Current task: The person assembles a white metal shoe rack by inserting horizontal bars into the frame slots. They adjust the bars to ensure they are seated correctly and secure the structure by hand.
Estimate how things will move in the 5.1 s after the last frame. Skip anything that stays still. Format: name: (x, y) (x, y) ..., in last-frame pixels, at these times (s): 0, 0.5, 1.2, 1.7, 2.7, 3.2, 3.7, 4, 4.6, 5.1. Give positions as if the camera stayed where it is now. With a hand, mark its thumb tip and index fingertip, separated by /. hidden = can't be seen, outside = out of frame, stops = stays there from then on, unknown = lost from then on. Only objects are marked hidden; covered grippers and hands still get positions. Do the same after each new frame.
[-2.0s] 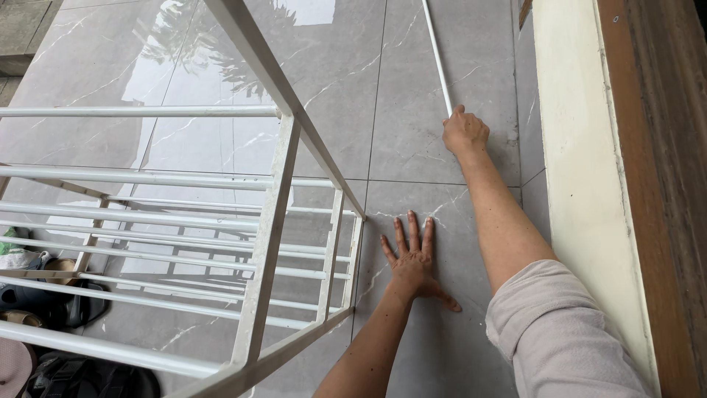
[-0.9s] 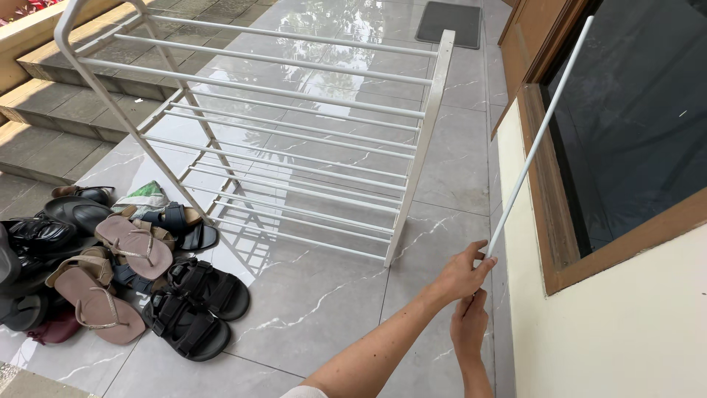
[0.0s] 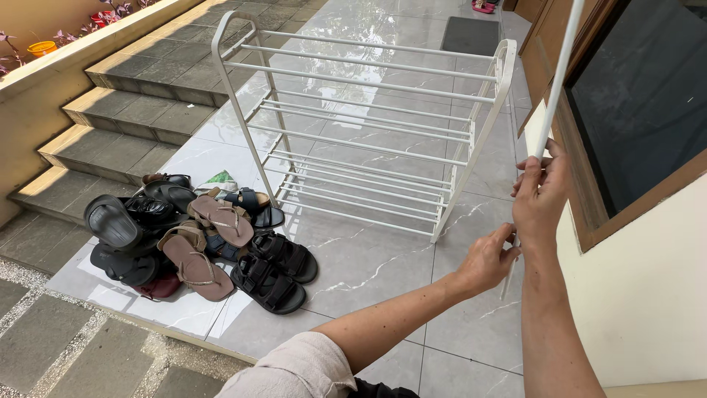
white metal rod: (545, 133) (544, 124) (385, 64) (376, 55) (364, 67) (367, 67) (373, 61) (375, 63) (378, 65) (370, 52)
left hand: (516, 249)/(514, 232) (404, 193)/(400, 167) (191, 60)/(189, 49) (222, 45)/(229, 57) (238, 47)/(241, 57) (235, 53)/(239, 60) (236, 49)/(241, 58) (242, 53)/(244, 60) (241, 44)/(247, 56) (227, 34)/(239, 56)
right hand: (531, 159)/(538, 143) (535, 120)/(538, 120) (391, 71)/(397, 72) (364, 58)/(371, 59) (359, 70)/(364, 71) (354, 68)/(359, 68) (358, 65)/(364, 68) (358, 66)/(364, 65) (386, 72)/(389, 65) (377, 57)/(379, 50)

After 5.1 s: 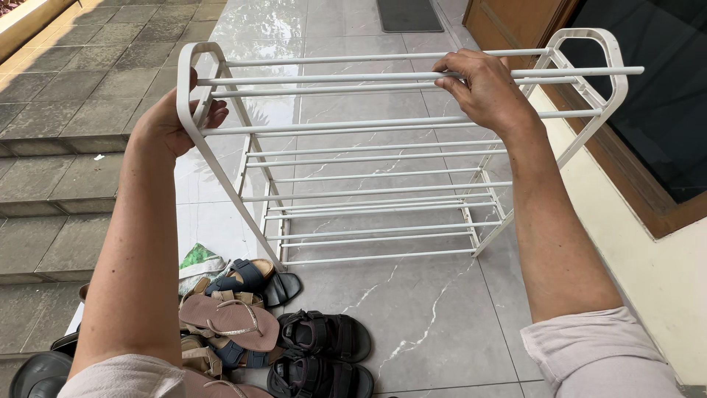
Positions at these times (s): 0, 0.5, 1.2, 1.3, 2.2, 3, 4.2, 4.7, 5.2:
white metal rod: (422, 76) (401, 81) (401, 91) (409, 92) (409, 94) (400, 97) stops
left hand: (190, 71)/(210, 98) (201, 85)/(213, 93) (203, 85)/(210, 95) (207, 84)/(214, 92) (202, 92)/(208, 99) (201, 96)/(205, 103) (275, 78)/(246, 42) (284, 56)/(258, 40) (269, 155)/(251, 117)
right hand: (435, 83)/(434, 72) (417, 87)/(418, 82) (430, 98)/(429, 91) (432, 98)/(432, 91) (436, 100)/(435, 94) (427, 100)/(427, 95) (465, 67)/(475, 49) (513, 40)/(529, 29) (590, 128)/(560, 99)

